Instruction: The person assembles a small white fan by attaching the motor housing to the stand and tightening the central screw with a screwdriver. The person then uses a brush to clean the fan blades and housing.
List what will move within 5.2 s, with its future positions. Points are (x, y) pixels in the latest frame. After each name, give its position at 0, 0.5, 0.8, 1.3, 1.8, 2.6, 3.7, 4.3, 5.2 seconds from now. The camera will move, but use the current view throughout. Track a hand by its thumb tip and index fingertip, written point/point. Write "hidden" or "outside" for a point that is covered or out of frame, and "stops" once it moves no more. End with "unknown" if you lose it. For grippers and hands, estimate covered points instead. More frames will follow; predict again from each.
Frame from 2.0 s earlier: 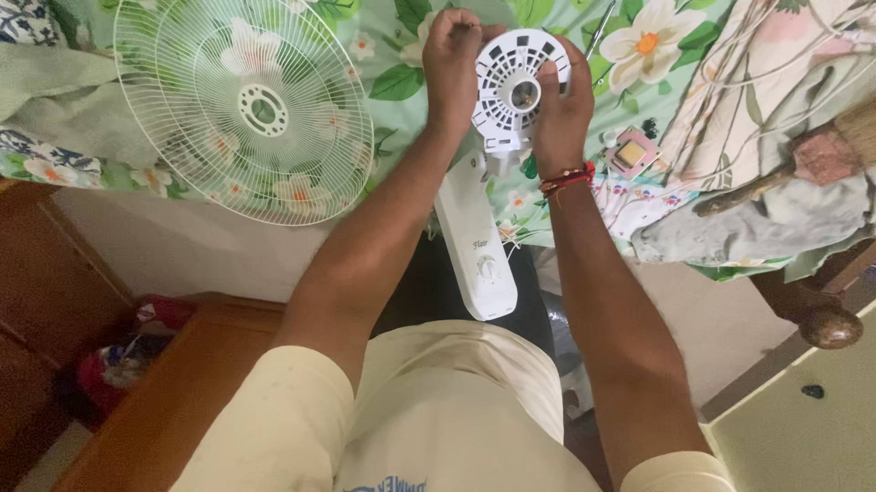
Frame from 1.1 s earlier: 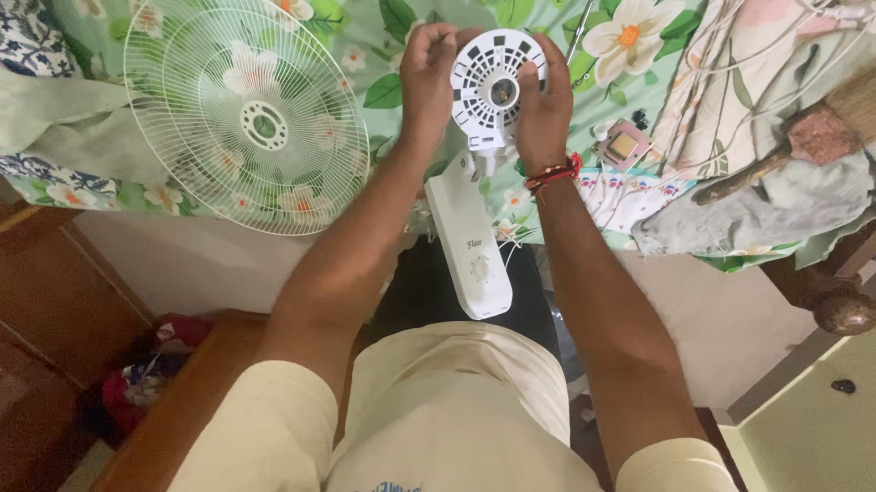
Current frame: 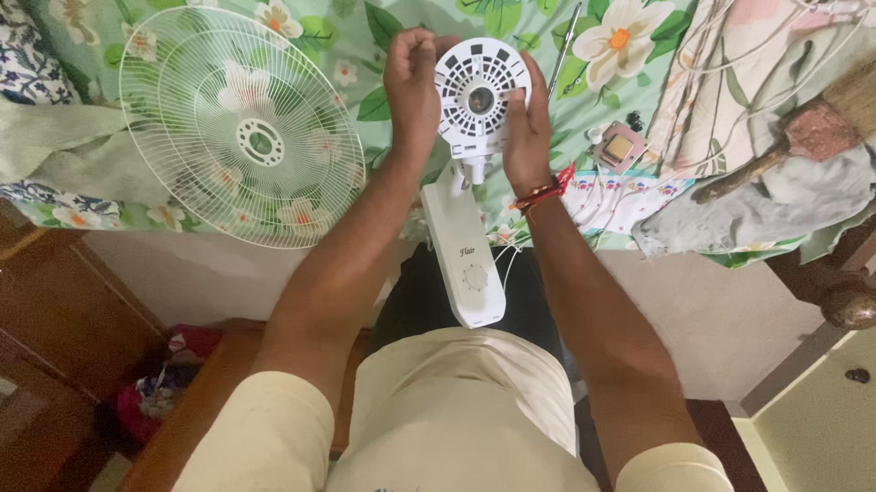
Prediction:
left hand: (427, 45)/(433, 39) (421, 55)/(427, 51) (415, 61)/(419, 55) (420, 55)/(425, 52) (423, 48)/(431, 44) (428, 49)/(435, 46) (423, 60)/(427, 56) (437, 54)/(440, 38) (463, 84)/(479, 71)
right hand: (517, 91)/(523, 56) (465, 164)/(536, 74) (455, 164)/(527, 74) (457, 166)/(534, 75) (536, 69)/(525, 37) (530, 71)/(516, 47) (512, 65)/(510, 41) (508, 67)/(511, 40) (506, 70)/(509, 39)

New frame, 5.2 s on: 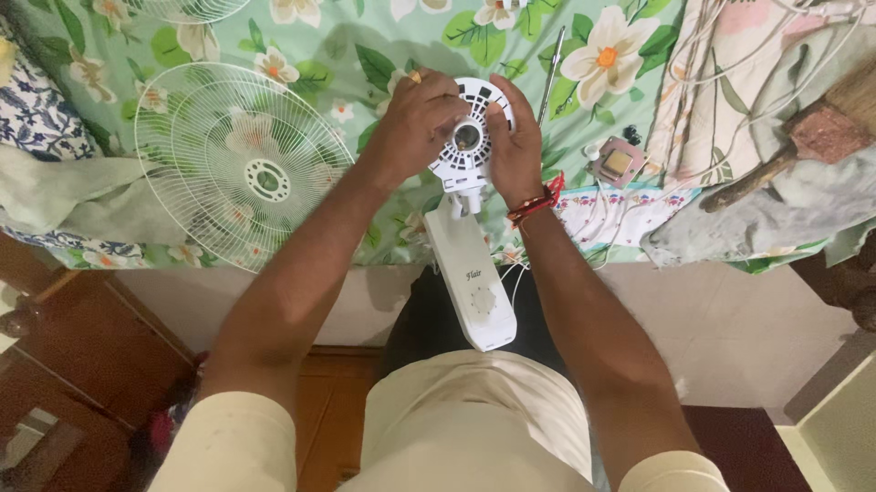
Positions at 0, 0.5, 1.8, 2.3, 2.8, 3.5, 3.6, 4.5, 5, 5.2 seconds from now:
left hand: (450, 125)/(463, 114) (455, 122)/(466, 113) (455, 111)/(457, 105) (458, 113)/(461, 107) (462, 110)/(462, 104) (454, 121)/(460, 107) (453, 120)/(462, 106) (453, 115)/(455, 95) (450, 116)/(443, 83) (453, 113)/(447, 85)
right hand: (491, 108)/(493, 79) (490, 109)/(492, 81) (488, 110)/(490, 80) (489, 108)/(492, 79) (491, 106)/(493, 80) (489, 104)/(491, 79) (490, 104)/(492, 78) (471, 111)/(468, 99) (464, 107)/(462, 104) (462, 105)/(462, 94)

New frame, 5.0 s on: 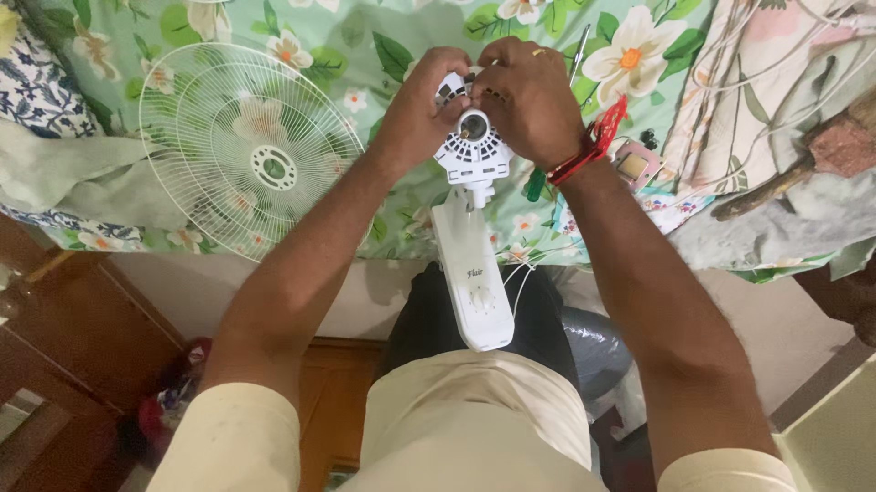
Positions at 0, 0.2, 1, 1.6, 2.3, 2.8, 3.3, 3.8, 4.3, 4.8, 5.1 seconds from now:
white fan motor housing with stand: (474, 130) (475, 130) (488, 128) (487, 132) (489, 136) (489, 137) (492, 136) stops
small metal screw: hidden hidden (520, 81) (490, 104) (479, 108) hidden hidden hidden hidden hidden hidden
left hand: (468, 108)/(464, 73) (471, 105)/(468, 75) (476, 102)/(475, 57) (483, 99)/(483, 67) (474, 95)/(483, 69) (469, 89)/(485, 72) (472, 88)/(486, 69) (469, 86)/(486, 68) (461, 82)/(480, 69) (435, 108)/(459, 72) (436, 95)/(461, 75)
right hand: (484, 99)/(483, 97) (482, 97)/(484, 86) (528, 83)/(528, 77) (504, 111)/(496, 100) (489, 115)/(486, 106) (486, 112)/(489, 102) (507, 102)/(503, 96) (494, 114)/(474, 98) (489, 108)/(482, 102) (557, 70)/(545, 72) (555, 77)/(545, 78)

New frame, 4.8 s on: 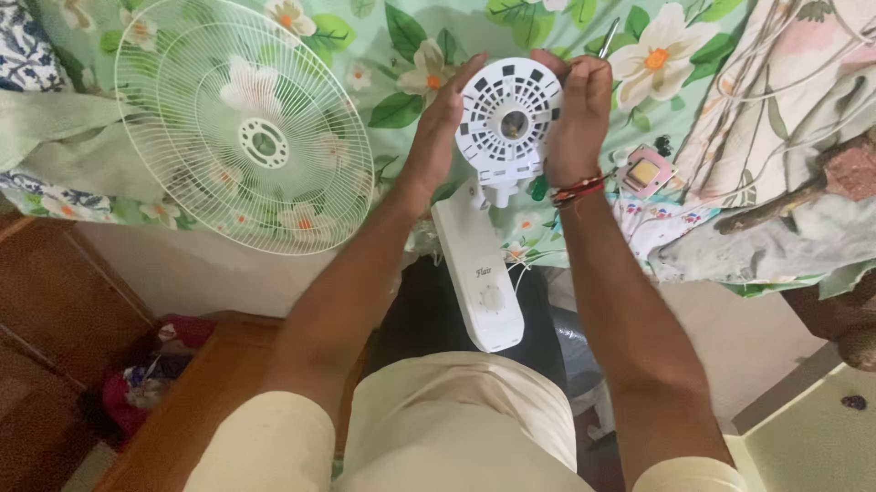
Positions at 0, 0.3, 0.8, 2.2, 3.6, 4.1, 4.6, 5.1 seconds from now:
left hand: (455, 97)/(481, 61) (456, 83)/(482, 64) (479, 83)/(492, 63) (506, 101)/(506, 66) stops
right hand: (583, 68)/(570, 69) (580, 75)/(569, 75) (586, 88)/(575, 88) (526, 108)/(523, 95) (527, 101)/(528, 97) (523, 100)/(528, 96) (522, 102)/(524, 91) (523, 104)/(531, 94)

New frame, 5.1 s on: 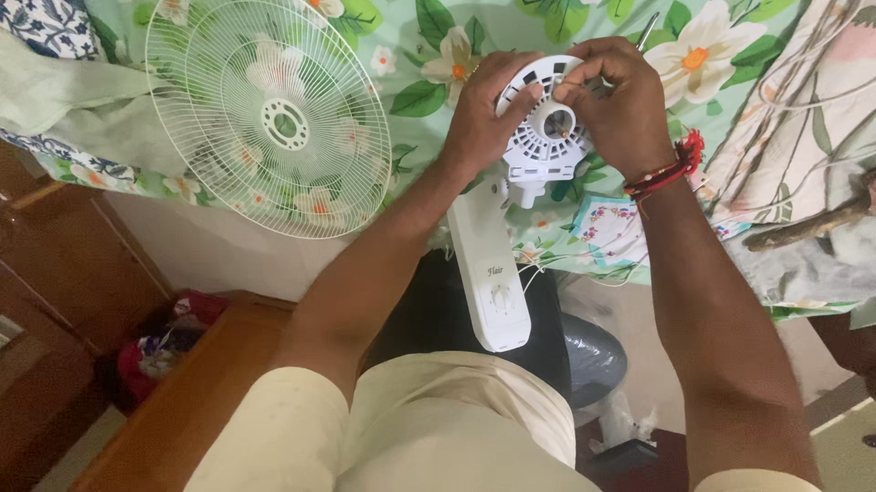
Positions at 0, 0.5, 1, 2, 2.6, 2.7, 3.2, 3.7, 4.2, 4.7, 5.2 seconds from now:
green-handled screwdriver: (646, 31) (646, 31) (646, 31) (739, 177) (745, 198) (725, 197) (668, 182) (644, 178) (612, 171) (631, 166) (623, 158)
right hand: (558, 97)/(567, 87) (560, 89)/(579, 73) (633, 86)/(635, 78) (722, 202)/(747, 178) (763, 223)/(817, 203) (724, 211)/(783, 183) (683, 200)/(727, 179) (659, 191)/(710, 167) (620, 188)/(651, 161) (645, 184)/(697, 146) (626, 182)/(700, 136)

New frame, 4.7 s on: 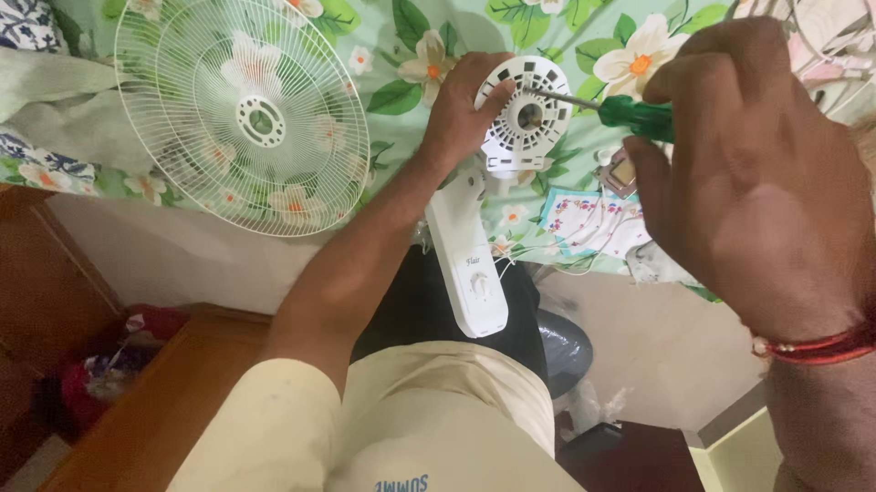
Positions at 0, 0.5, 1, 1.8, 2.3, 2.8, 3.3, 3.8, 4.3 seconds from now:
green-handled screwdriver: (619, 112) (610, 108) (612, 96) (613, 103) (631, 115) (635, 110) (634, 108) (629, 106) (652, 94)
right hand: (619, 147)/(664, 107) (603, 148)/(665, 100) (620, 124)/(660, 103) (619, 134)/(684, 83) (625, 150)/(676, 121) (626, 144)/(688, 109) (625, 162)/(640, 132) (612, 140)/(689, 125) (640, 130)/(696, 80)

